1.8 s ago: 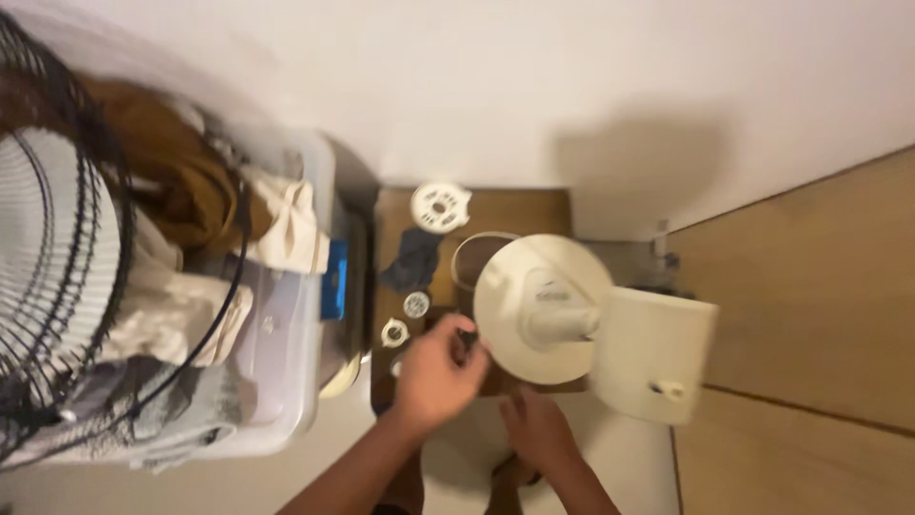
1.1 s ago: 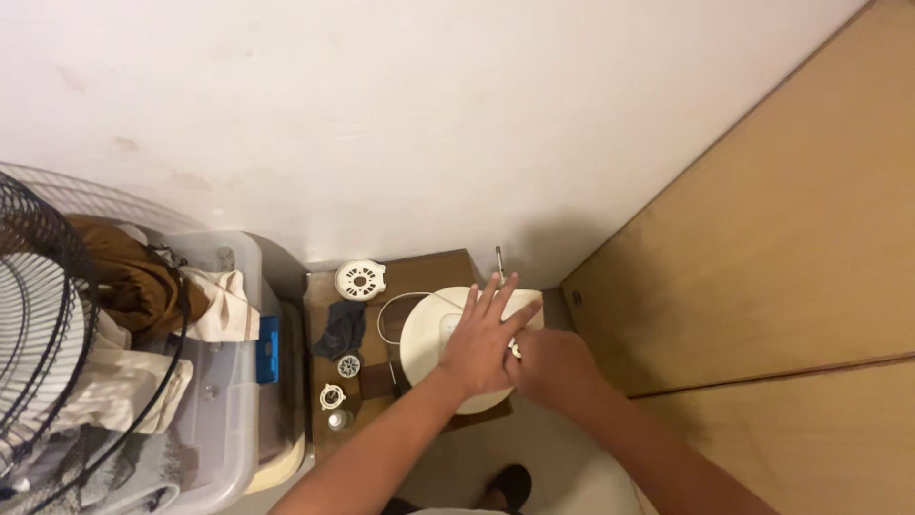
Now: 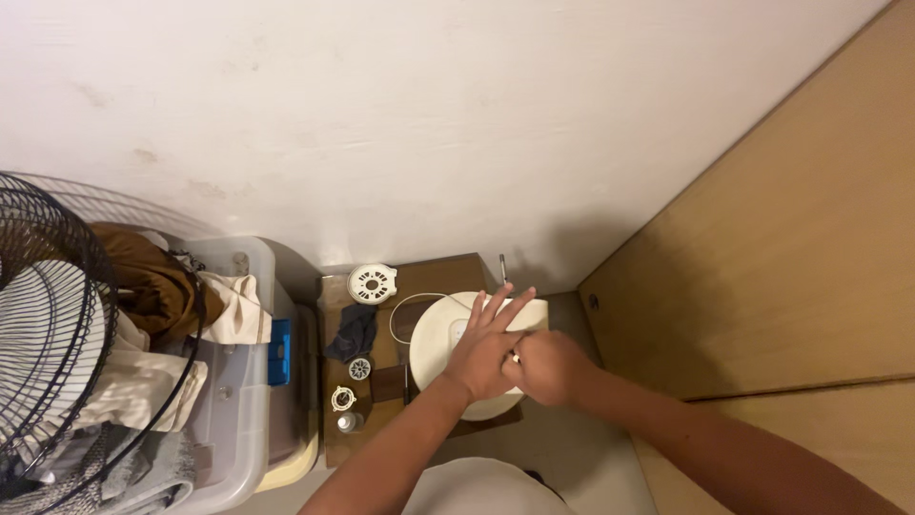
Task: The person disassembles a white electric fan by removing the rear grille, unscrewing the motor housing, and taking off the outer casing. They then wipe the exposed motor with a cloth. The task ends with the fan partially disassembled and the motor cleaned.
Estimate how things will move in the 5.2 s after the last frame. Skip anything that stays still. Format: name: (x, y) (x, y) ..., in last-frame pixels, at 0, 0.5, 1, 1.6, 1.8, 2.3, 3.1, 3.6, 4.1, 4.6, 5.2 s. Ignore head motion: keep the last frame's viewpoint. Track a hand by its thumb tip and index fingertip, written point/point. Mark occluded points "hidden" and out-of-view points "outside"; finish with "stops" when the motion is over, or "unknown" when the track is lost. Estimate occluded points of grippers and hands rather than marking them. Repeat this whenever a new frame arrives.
small cream oscillation knob: (515, 358) (511, 363) (512, 362) (512, 367) (514, 365) (519, 365) (524, 361) (527, 358) (552, 355) (527, 424) (391, 454)
left hand: (523, 366)/(539, 337) (522, 369)/(536, 337) (520, 370)/(533, 342) (521, 374)/(538, 344) (519, 372)/(538, 343) (531, 370)/(540, 348) (534, 378)/(546, 355) (533, 384)/(546, 348) (542, 392)/(535, 326) (542, 444)/(519, 418) (370, 486)/(360, 478)
right hand: (511, 367)/(524, 369) (506, 368)/(516, 362) (506, 368)/(519, 368) (508, 373)/(520, 370) (511, 376)/(514, 371) (514, 373)/(514, 368) (515, 374)/(519, 377) (510, 365)/(529, 382) (550, 365)/(539, 370) (528, 425)/(518, 417) (409, 450)/(405, 443)

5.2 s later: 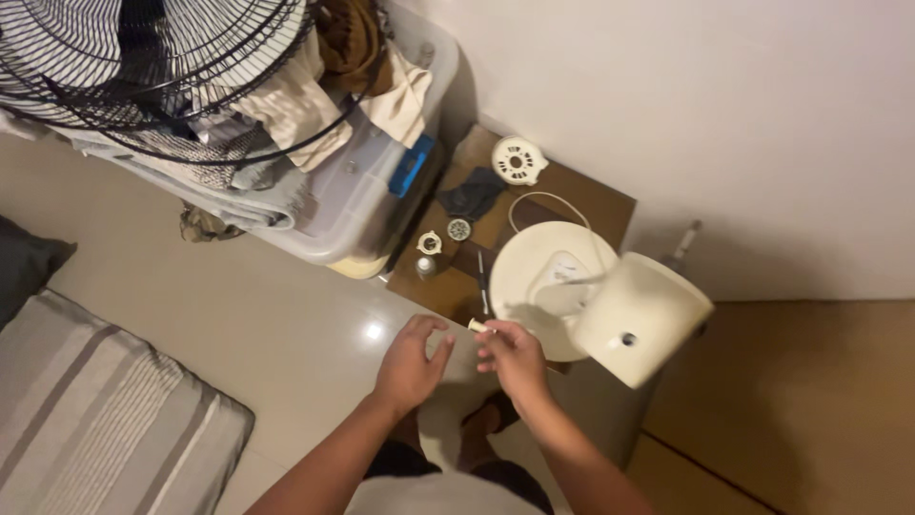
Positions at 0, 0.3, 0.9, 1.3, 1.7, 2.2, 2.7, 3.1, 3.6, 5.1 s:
small cream oscillation knob: (478, 326) (465, 276) (460, 257) (461, 254) (451, 268) stops
cream plastic motor casing: (640, 319) (640, 319) (640, 319) (640, 319) (640, 319) (640, 319) (640, 319) (607, 300) (603, 294) (605, 310)
left hand: (450, 340)/(442, 327) (409, 308)/(397, 300) (407, 282)/(396, 290) (406, 283)/(401, 296) (405, 302)/(395, 307) (486, 344)/(481, 335) (569, 366)/(537, 310) (616, 351)/(541, 287) (644, 325)/(566, 269) (634, 339)/(597, 298)
right hand: (489, 333)/(485, 325) (475, 285)/(471, 287) (462, 283)/(479, 272) (462, 280)/(480, 270) (492, 311)/(497, 305) (587, 375)/(588, 366) (627, 371)/(631, 355) (645, 349)/(637, 333) (624, 341)/(631, 323) (637, 334)/(623, 321)

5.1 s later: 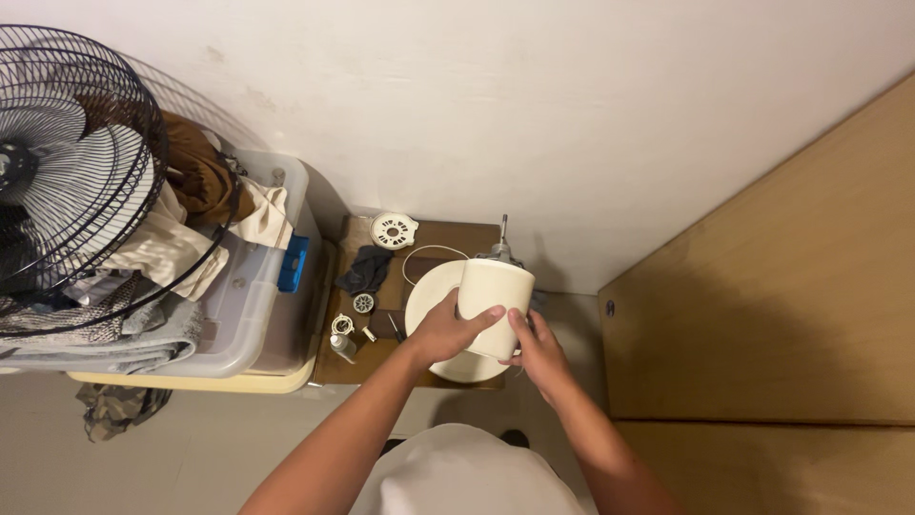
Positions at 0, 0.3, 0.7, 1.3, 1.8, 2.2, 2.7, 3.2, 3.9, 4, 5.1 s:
cream plastic motor casing: (495, 306) (494, 312) (494, 321) (478, 358) (445, 385) (391, 371) (337, 338) (354, 229) (489, 188) (486, 205) (470, 221)
left hand: (499, 311)/(476, 296) (498, 318)/(475, 300) (498, 327)/(480, 309) (483, 366)/(465, 341) (446, 391)/(435, 365) (396, 396)/(394, 353) (346, 364)/(351, 335) (363, 261)/(376, 234) (402, 244)/(400, 250) (405, 259)/(403, 266) (413, 284)/(401, 289)
right hand: (513, 311)/(511, 309) (513, 319)/(509, 316) (515, 328)/(509, 323) (501, 366)/(502, 357) (473, 390)/(483, 380) (426, 380)/(438, 365) (374, 347)/(405, 327) (404, 214)/(411, 218) (523, 189)/(524, 199) (514, 207)/(513, 216) (496, 225)/(495, 234)

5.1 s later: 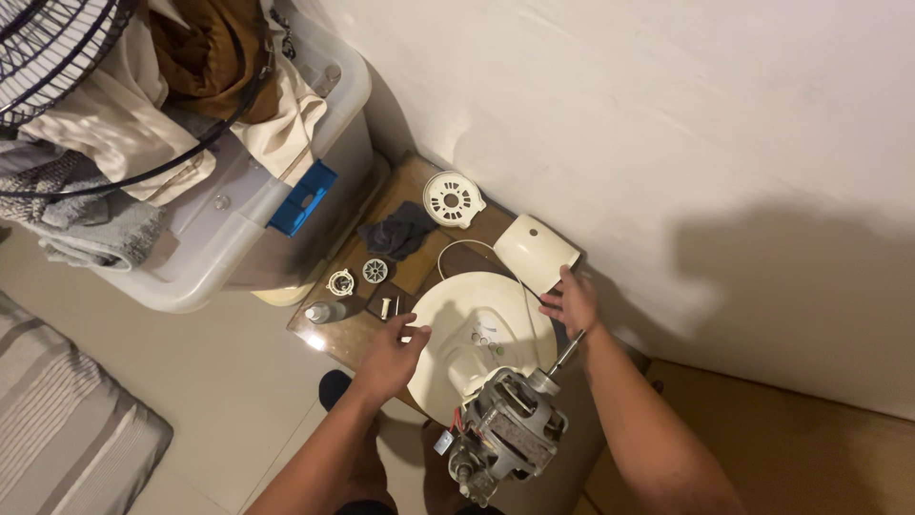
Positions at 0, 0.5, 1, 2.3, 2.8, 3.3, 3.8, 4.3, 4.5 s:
dark grey cloth: (397, 232) (405, 224) (401, 232) outside outside outside outside outside outside
left hand: (426, 331)/(411, 318) (412, 249)/(388, 229) (399, 212)/(392, 208) outside outside outside outside outside outside
right hand: (565, 268)/(558, 272) (597, 291)/(589, 292) (708, 356)/(684, 353) outside outside outside outside/(806, 509) outside outside

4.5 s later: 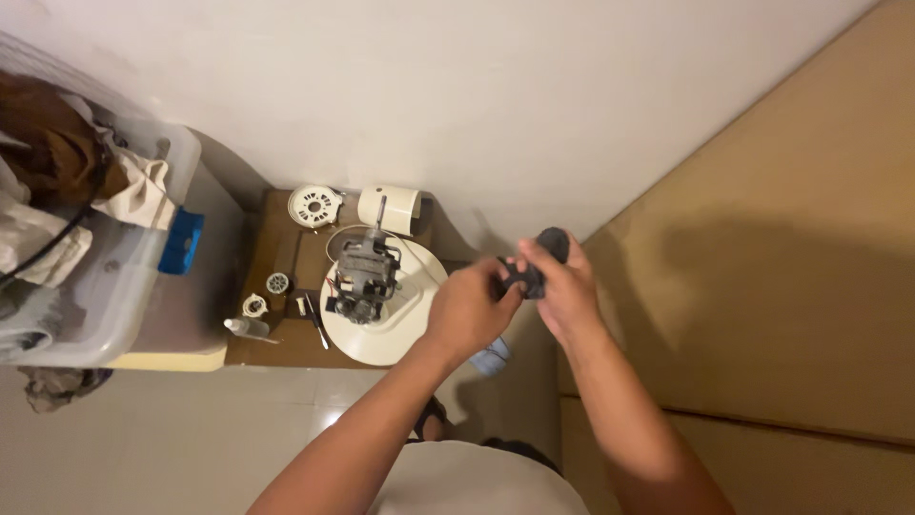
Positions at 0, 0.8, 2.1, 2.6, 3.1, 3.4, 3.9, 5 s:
dark grey cloth: (538, 263) (545, 354) (553, 275) (545, 271) (531, 284) (526, 310) (542, 281) (544, 266)
left hand: (520, 291)/(504, 285) (546, 360)/(547, 322) (469, 368)/(456, 368) (474, 360)/(457, 363) (483, 340)/(467, 321) (507, 319)/(500, 291) (512, 316)/(489, 305) (476, 329)/(460, 335)
right hand: (537, 237)/(539, 240) (550, 331)/(533, 315) (539, 251)/(548, 262) (529, 249)/(539, 260) (524, 252)/(518, 274) (511, 296)/(501, 289) (531, 279)/(532, 261) (530, 252)/(542, 264)

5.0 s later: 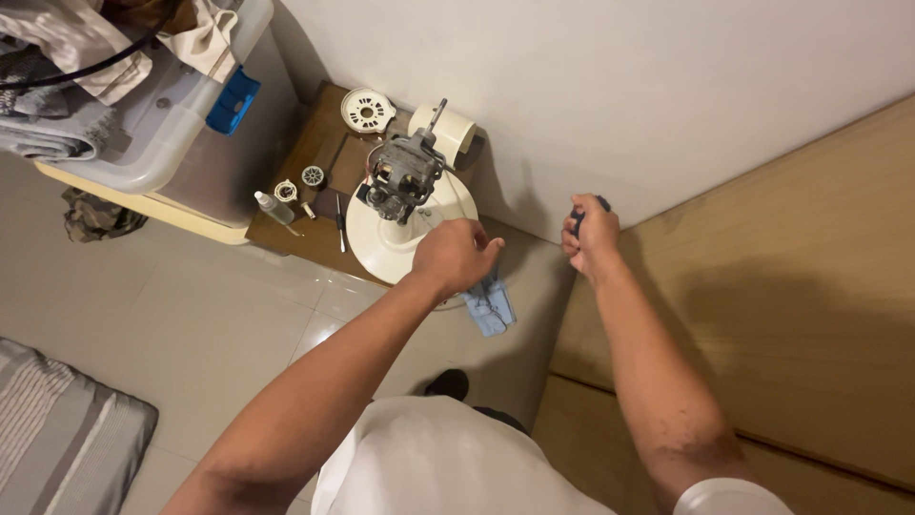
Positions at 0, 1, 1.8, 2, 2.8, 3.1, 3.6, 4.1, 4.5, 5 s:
dark grey cloth: (585, 216) (523, 249) (361, 258) (339, 239) (393, 227) (443, 178) (463, 180) (470, 186) (477, 194) (465, 184)
left hand: (501, 244)/(482, 248) (478, 286)/(464, 251) (330, 218)/(320, 223) (329, 201)/(321, 207) (372, 174)/(362, 175) (436, 127)/(417, 141) (455, 139)/(436, 128) (461, 134)/(428, 149) (458, 132)/(426, 146) (456, 126)/(423, 142)
right hand: (575, 197)/(583, 213) (570, 225)/(530, 224) (382, 266)/(418, 249) (382, 250)/(392, 248) (463, 245)/(468, 244) (477, 172)/(500, 183) (486, 166)/(488, 176) (480, 164)/(483, 192) (492, 184)/(499, 215) (476, 163)/(480, 183)

